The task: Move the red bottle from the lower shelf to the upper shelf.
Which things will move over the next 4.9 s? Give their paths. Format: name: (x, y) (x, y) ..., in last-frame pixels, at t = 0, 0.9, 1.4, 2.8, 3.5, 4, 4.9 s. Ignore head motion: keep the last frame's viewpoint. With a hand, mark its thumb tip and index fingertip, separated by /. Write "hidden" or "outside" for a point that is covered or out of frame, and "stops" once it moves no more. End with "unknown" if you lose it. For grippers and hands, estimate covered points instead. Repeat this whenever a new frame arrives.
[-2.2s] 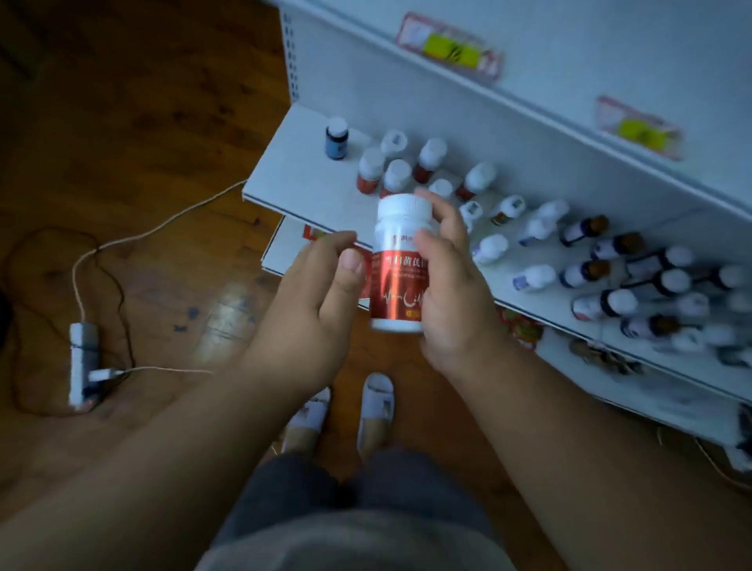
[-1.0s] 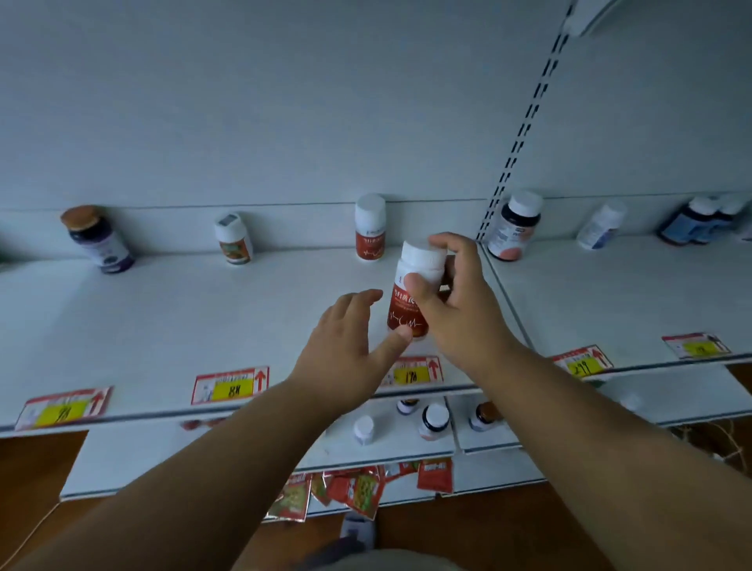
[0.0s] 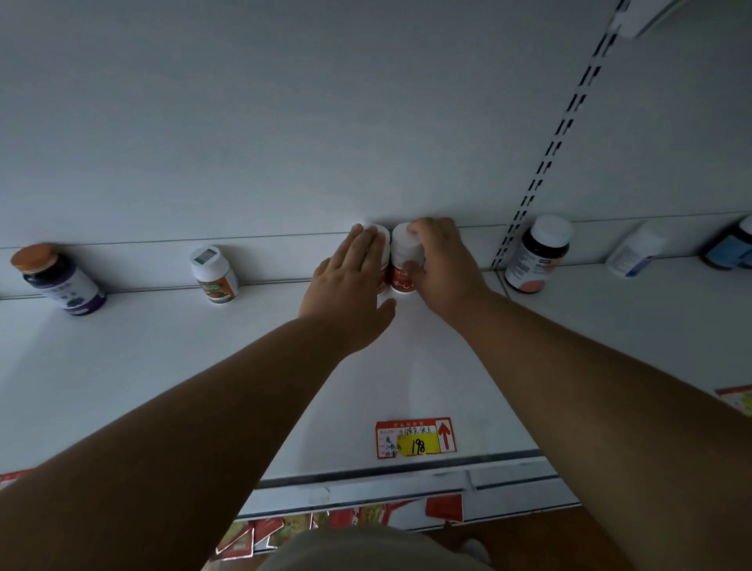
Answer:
dark bottle with blue label: (132, 436) (132, 436) (132, 436) (120, 470) outside outside outside
left hand: (396, 295)/(376, 226) outside/(215, 529) outside (45, 512)/(65, 482) outside unknown
right hand: (410, 265)/(413, 232) outside/(235, 505) outside (96, 480)/(110, 451) outside unknown

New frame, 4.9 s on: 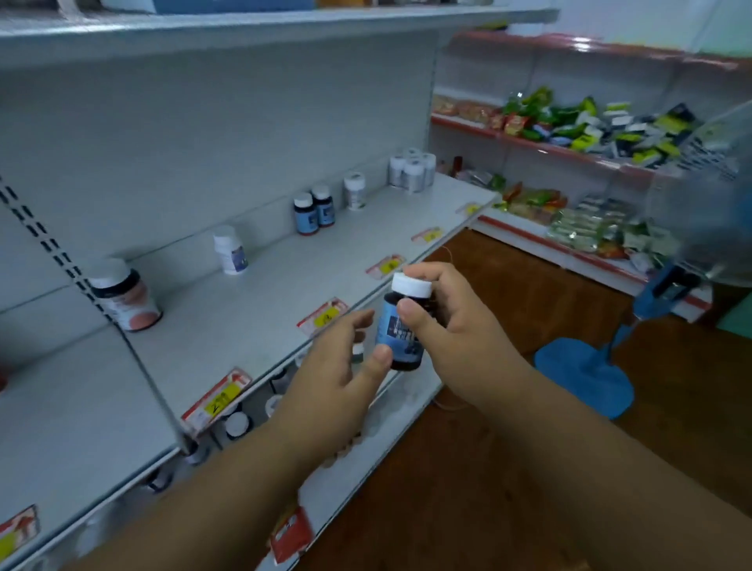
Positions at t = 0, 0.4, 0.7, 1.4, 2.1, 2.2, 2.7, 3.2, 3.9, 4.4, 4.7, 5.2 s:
dark bottle with blue label: (405, 321) (368, 229) (346, 218) (323, 223) stops
left hand: (387, 343)/(376, 307) (364, 243)/(344, 236) (356, 238)/(326, 225) (337, 240)/(303, 231) (323, 266)/(284, 249) (313, 286)/(269, 272) outside outside outside outside outside outside
right hand: (401, 301)/(402, 277) (358, 225)/(363, 199) (340, 216)/(340, 193) (327, 224)/(321, 207) (311, 238)/(306, 216) (297, 257)/(287, 232) outside outside outside outside outside outside

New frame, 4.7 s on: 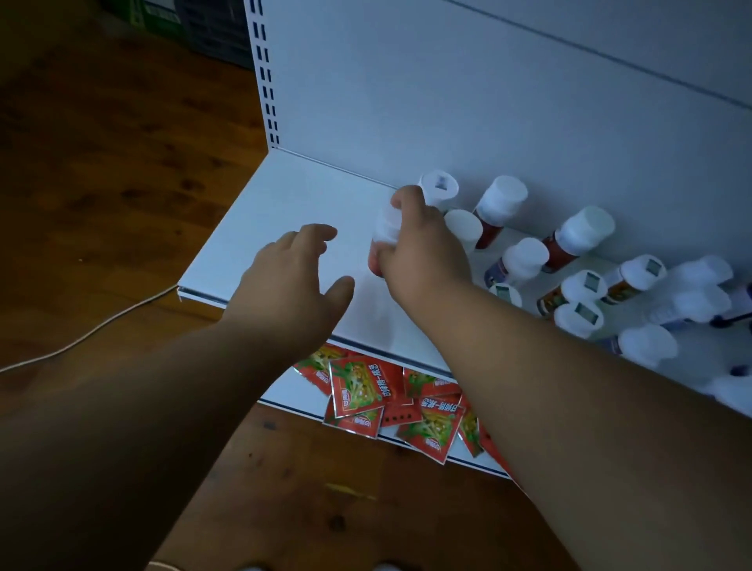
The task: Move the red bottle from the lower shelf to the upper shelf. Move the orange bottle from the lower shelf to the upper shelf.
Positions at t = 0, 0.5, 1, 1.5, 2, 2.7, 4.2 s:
red-label bottle with white cap: (387, 235) (413, 432) hidden hidden hidden outside outside
left hand: (354, 274)/(331, 223) (477, 420)/(357, 312) unknown
right hand: (384, 244)/(394, 203) (408, 375)/(440, 315) unknown

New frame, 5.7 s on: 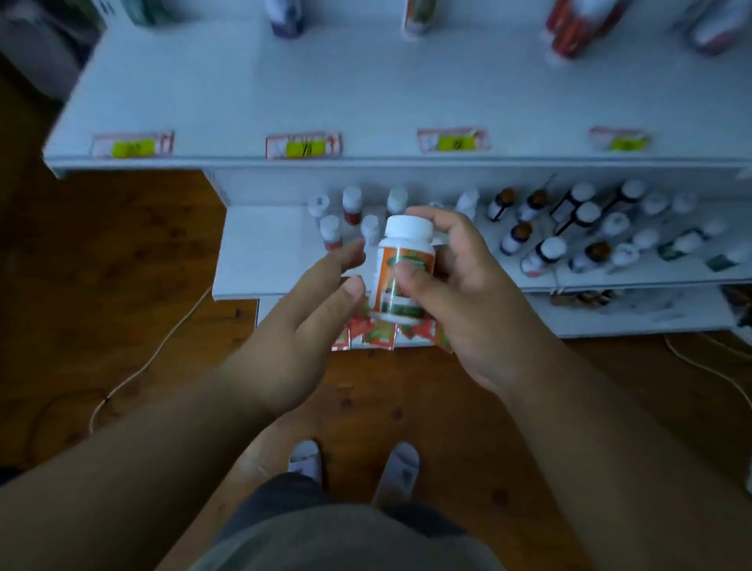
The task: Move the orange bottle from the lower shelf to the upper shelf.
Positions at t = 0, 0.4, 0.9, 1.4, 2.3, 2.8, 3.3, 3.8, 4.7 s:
orange-label white bottle: (403, 271) (451, 110) (470, 14) (447, 9) stops
red-label bottle with white cap: (331, 232) (331, 232) (331, 232) (331, 232) (331, 232) (331, 232) (331, 232) (332, 240) (485, 361)
left hand: (358, 280)/(365, 239) (416, 128)/(405, 94) (464, 45)/outside (437, 33)/outside (369, 136)/(361, 59) (262, 270)/(284, 228) (306, 273)/(308, 246) (309, 250)/(312, 233) (437, 320)/(460, 310)
right hand: (395, 270)/(401, 220) (426, 100)/(455, 41) (450, 20)/outside (436, 15)/outside (412, 66)/outside (307, 230)/(337, 195) (314, 272)/(335, 254) (314, 244)/(336, 235) (495, 341)/(494, 316)

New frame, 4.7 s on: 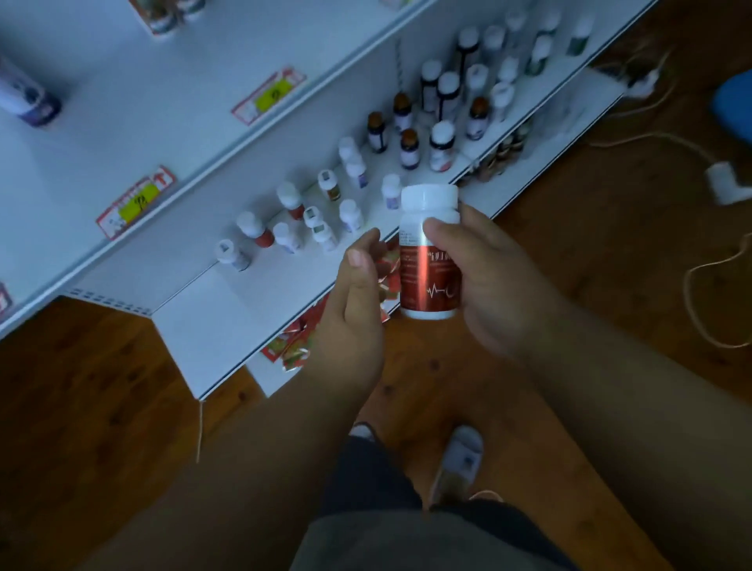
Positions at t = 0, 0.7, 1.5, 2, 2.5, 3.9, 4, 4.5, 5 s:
red-label bottle with white cap: (430, 252) outside outside outside outside hidden hidden hidden hidden
white bottle with white label: (233, 254) (233, 254) (233, 254) (233, 254) (233, 254) (233, 254) (230, 257) (237, 277) (271, 346)
left hand: (356, 248)/(382, 229) outside outside outside outside (236, 306)/(210, 299) (236, 304)/(210, 301) (242, 307)/(221, 309) (234, 371)/(234, 355)
right hand: (423, 227)/(412, 210) outside outside outside outside (236, 283)/(225, 262) (234, 278)/(220, 255) (228, 290)/(221, 273) (226, 363)/(235, 340)

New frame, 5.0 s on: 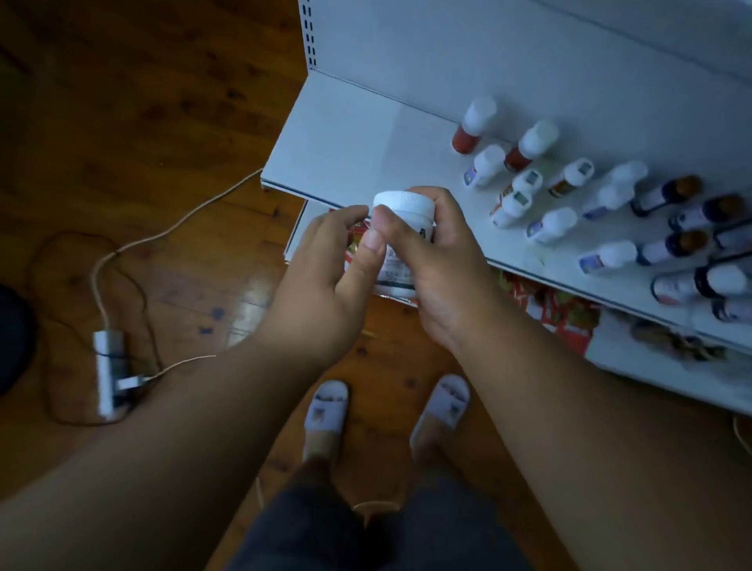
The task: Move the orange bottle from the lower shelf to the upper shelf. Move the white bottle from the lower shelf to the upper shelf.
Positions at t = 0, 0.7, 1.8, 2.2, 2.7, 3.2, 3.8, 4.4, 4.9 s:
white bottle with white label: (399, 245) hidden hidden hidden outside outside outside hidden hidden

